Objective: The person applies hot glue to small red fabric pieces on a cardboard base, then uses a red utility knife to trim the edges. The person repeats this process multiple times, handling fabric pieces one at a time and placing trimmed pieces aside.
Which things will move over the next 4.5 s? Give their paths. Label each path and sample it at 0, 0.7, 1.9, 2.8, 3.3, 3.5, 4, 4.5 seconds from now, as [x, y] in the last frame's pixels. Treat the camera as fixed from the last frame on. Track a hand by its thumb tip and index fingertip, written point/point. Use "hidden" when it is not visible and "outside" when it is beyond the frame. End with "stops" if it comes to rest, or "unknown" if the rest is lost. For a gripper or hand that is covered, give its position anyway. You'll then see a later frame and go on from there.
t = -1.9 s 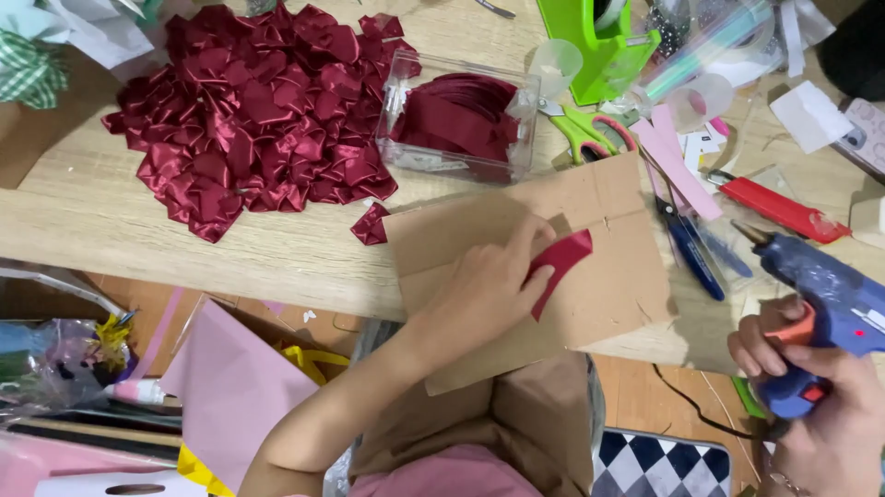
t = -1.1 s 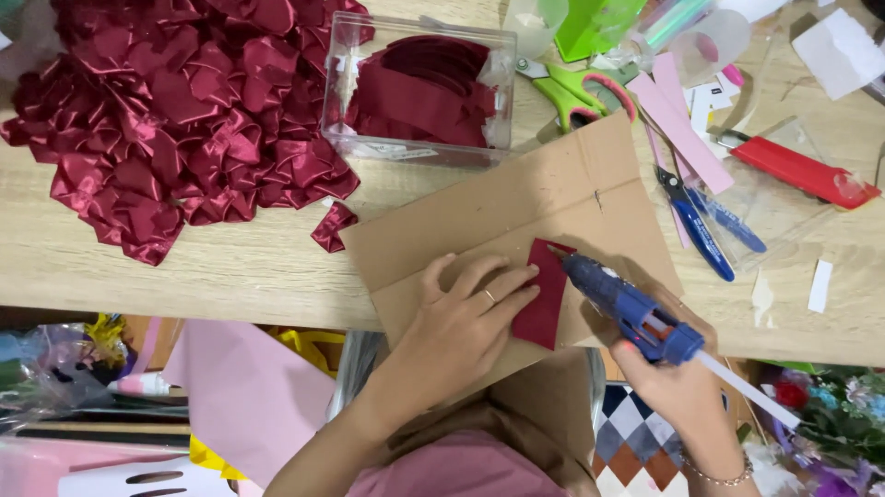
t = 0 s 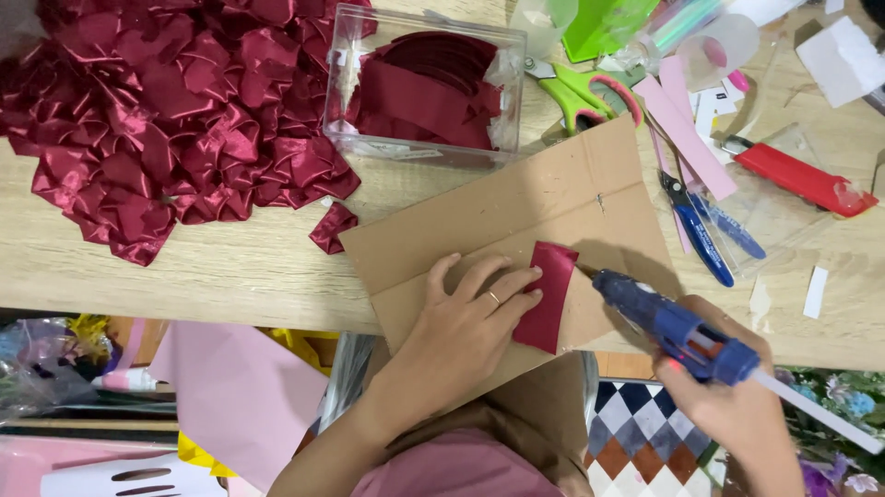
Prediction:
blue hot glue gun: [672, 326] [676, 338] [656, 393] [710, 218] [635, 191] stops
dark red satin fabric piece: [546, 297] [548, 292] [547, 284] [544, 299] [548, 307] [546, 310] [543, 315] [535, 326]
left hand: [511, 315]/[534, 298] [503, 315]/[538, 276] [507, 311]/[535, 274] [516, 325]/[534, 287] [506, 331]/[538, 298] [503, 337]/[535, 299] [509, 338]/[540, 297] [526, 295]/[518, 293]
right hand: [658, 365]/[659, 339] [661, 369]/[665, 350] [651, 407]/[643, 392] [692, 252]/[709, 271] [649, 221]/[679, 241] [593, 260]/[602, 249] [553, 271]/[555, 265] [559, 289]/[551, 281]

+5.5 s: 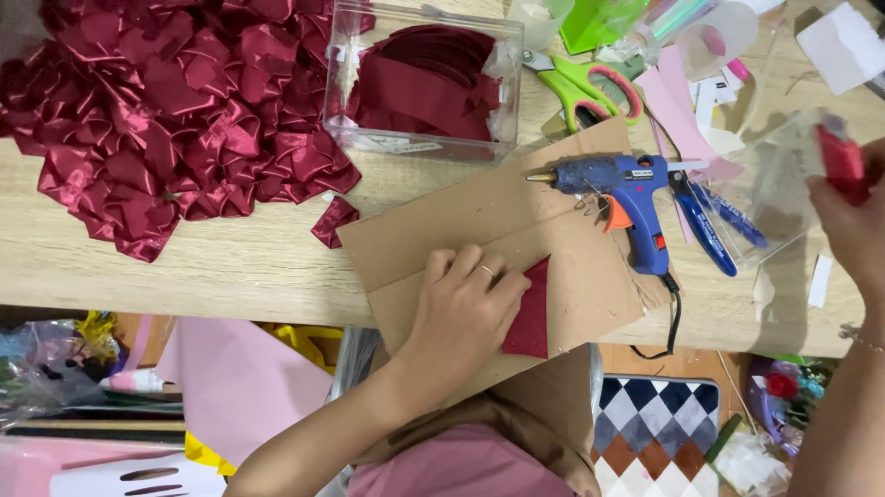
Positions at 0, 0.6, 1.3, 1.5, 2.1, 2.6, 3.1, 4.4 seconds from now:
red utility knife: [841, 162] [719, 253] [661, 279] [656, 276] [649, 277] [692, 331] [663, 338] [666, 362]
dark red satin fabric piece: [531, 312] [534, 310] [534, 312] [533, 311] [538, 317] [540, 311] [537, 325] [537, 339]
left hand: [517, 277]/[515, 289] [499, 274]/[510, 296] [492, 281]/[511, 299] [496, 285]/[515, 294] [538, 280]/[522, 282] [534, 278]/[526, 269] [535, 279]/[530, 283] [541, 293]/[539, 299]
right hand: [814, 184]/[840, 159] [738, 295]/[696, 220] [676, 269]/[670, 292] [672, 258]/[667, 290] [652, 252]/[648, 280] [695, 305]/[685, 334] [655, 323]/[651, 346] [658, 344]/[656, 362]

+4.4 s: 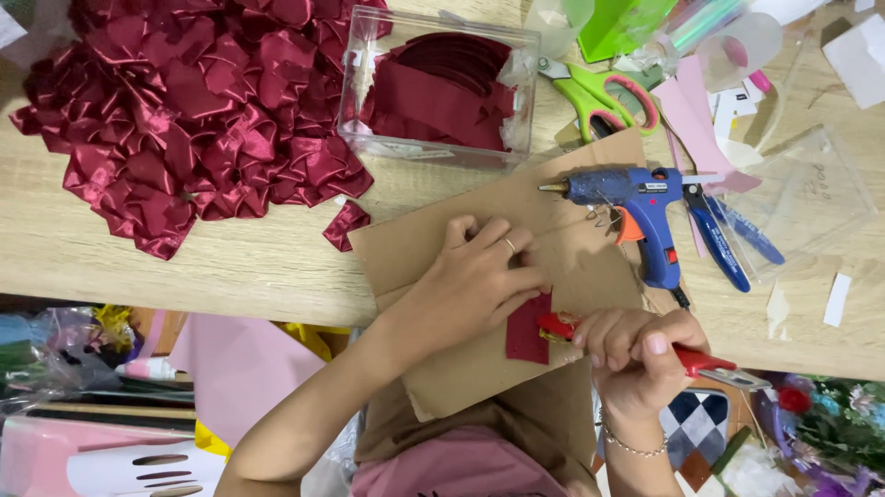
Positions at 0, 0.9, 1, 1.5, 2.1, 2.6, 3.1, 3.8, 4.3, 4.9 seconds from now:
red utility knife: [650, 351] [714, 360] [700, 345] [642, 318] [791, 402] [794, 412] [706, 385] [635, 391] [615, 379] [601, 376]
dark red satin fabric piece: [530, 329] [537, 326] [537, 325] [532, 328] [545, 308] [547, 331] [553, 348] [556, 334] stops
left hand: [535, 284]/[533, 290] [531, 284]/[533, 289] [533, 283]/[540, 287] [530, 282]/[533, 285] [530, 267]/[526, 265] [492, 328]/[517, 303] [497, 344]/[504, 347] [516, 349]/[518, 362] [534, 358]/[532, 357] [538, 362]/[533, 354]
right hand: [646, 335]/[645, 354] [740, 348]/[719, 366] [710, 326]/[698, 350] [647, 289]/[645, 314] [833, 370]/[803, 390] [840, 391]/[828, 412] [673, 355]/[678, 353] [600, 369]/[608, 417] [578, 359]/[580, 347] [582, 365]/[578, 337]

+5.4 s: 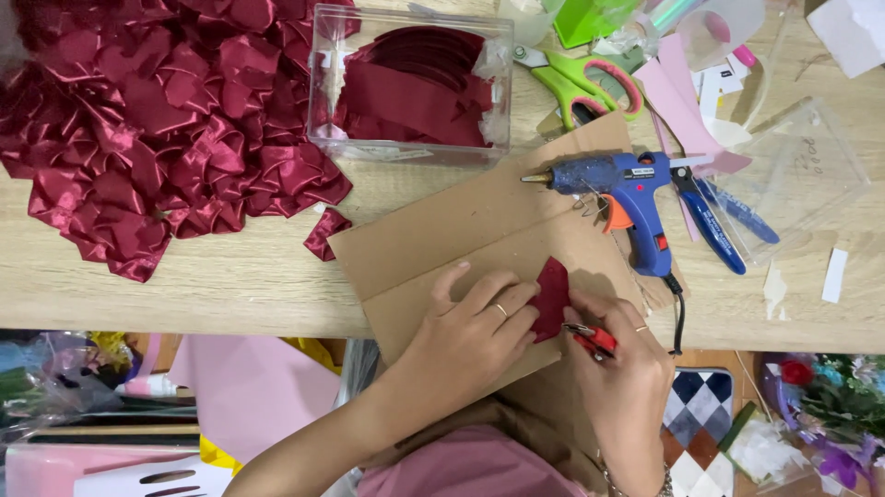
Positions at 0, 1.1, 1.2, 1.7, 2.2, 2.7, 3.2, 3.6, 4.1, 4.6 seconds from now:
red utility knife: [592, 340] [578, 344] [579, 344] [707, 336] [681, 315] [666, 310] [654, 301] [761, 350] [747, 366] [745, 368]
dark red satin fabric piece: [550, 300] [552, 304] [552, 304] [551, 309] [550, 310] [550, 302] [551, 280] [549, 282] [541, 283] [532, 288]
left hand: [528, 322]/[521, 322] [543, 336]/[543, 297] [543, 336]/[544, 298] [536, 331]/[541, 300] [536, 331]/[540, 299] [539, 327]/[541, 295] [564, 356]/[570, 307] [571, 355]/[577, 286] [557, 343]/[559, 298] [565, 339]/[561, 291]
right hand: [575, 331]/[572, 304] [568, 338]/[564, 298] [568, 335]/[563, 298] [666, 326]/[668, 347] [669, 297]/[671, 335] [647, 289]/[651, 327] [657, 273]/[644, 311] [815, 318]/[767, 365] [793, 341]/[760, 380] [785, 348]/[753, 383]

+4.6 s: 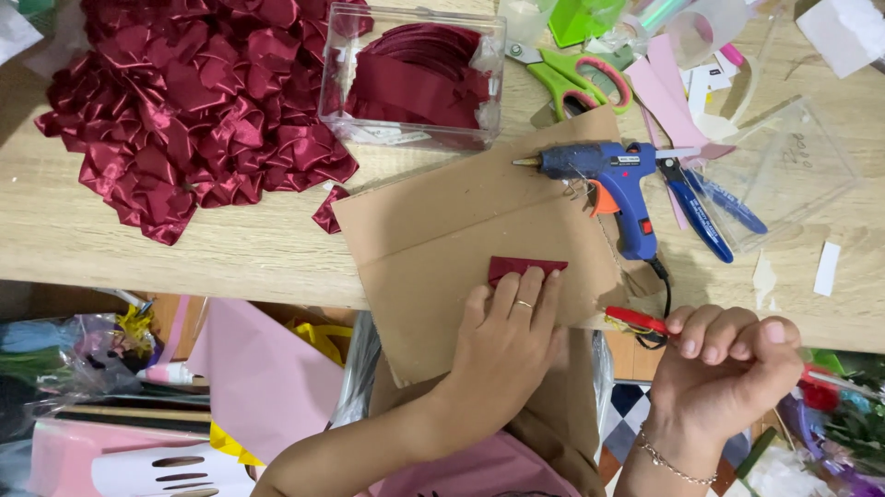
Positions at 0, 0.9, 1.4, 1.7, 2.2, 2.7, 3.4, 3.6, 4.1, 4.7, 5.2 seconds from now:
red utility knife: [726, 348] [741, 363] [745, 372] [726, 363] [638, 342] [588, 337] [596, 330] [594, 327] [590, 301] [613, 310] [567, 293]
dark red satin fabric piece: [526, 271] [527, 259] [510, 259] [498, 264] [492, 267] [491, 266] [488, 270] [485, 271] [490, 270] stops
left hand: [557, 320]/[553, 273] [548, 264]/[529, 288] [514, 286]/[514, 294] [492, 284]/[493, 301] [479, 286]/[487, 302] [483, 295]/[481, 303] [486, 304]/[493, 290] [480, 300]/[488, 290] [487, 298]/[489, 274] [492, 300]/[488, 259] [490, 299]/[491, 254]
right hand: [764, 327]/[734, 362] [783, 341]/[747, 368] [789, 351]/[747, 383] [762, 349]/[731, 384] [635, 316]/[626, 357] [581, 311]/[577, 342] [585, 298]/[583, 334] [584, 298]/[579, 332] [587, 268]/[589, 307] [620, 282]/[610, 324] [531, 269]/[551, 306]

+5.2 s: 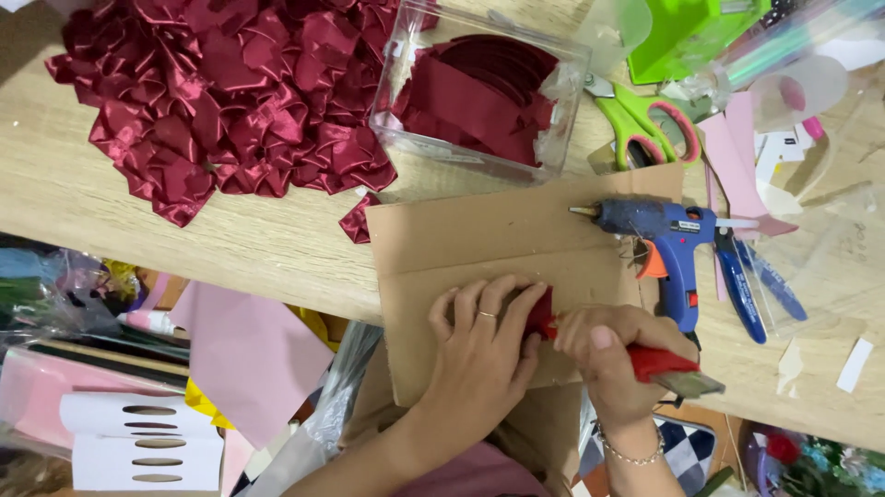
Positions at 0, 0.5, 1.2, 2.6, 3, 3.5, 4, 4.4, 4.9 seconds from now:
blue hot glue gun: [671, 232] [671, 232] [671, 232] [671, 232] [671, 232] [671, 232] [691, 257] [724, 267] [883, 407]
red utility knife: [628, 356] [760, 420] [804, 418] [789, 400] outside outside outside stops
dark red satin fabric piece: [539, 309] [536, 327] outside hidden hidden hidden hidden hidden hidden
dark red satin fabric piece: hidden hidden hidden hidden [511, 126] [567, 245] [576, 358] [585, 357] [598, 361]
left hand: [529, 333]/[541, 289] [519, 342]/[542, 302] outside [480, 128]/[494, 127] [493, 133]/[503, 100] [547, 250]/[586, 221] [568, 353]/[571, 321] [538, 365]/[579, 347] [559, 363]/[565, 371]
right hand: [594, 324]/[604, 364] [779, 384]/[761, 404] outside/[849, 443] [867, 419]/[838, 424] outside [857, 260]/[880, 225] [700, 331]/[723, 312] [737, 323]/[758, 310] [853, 479]/[816, 441]

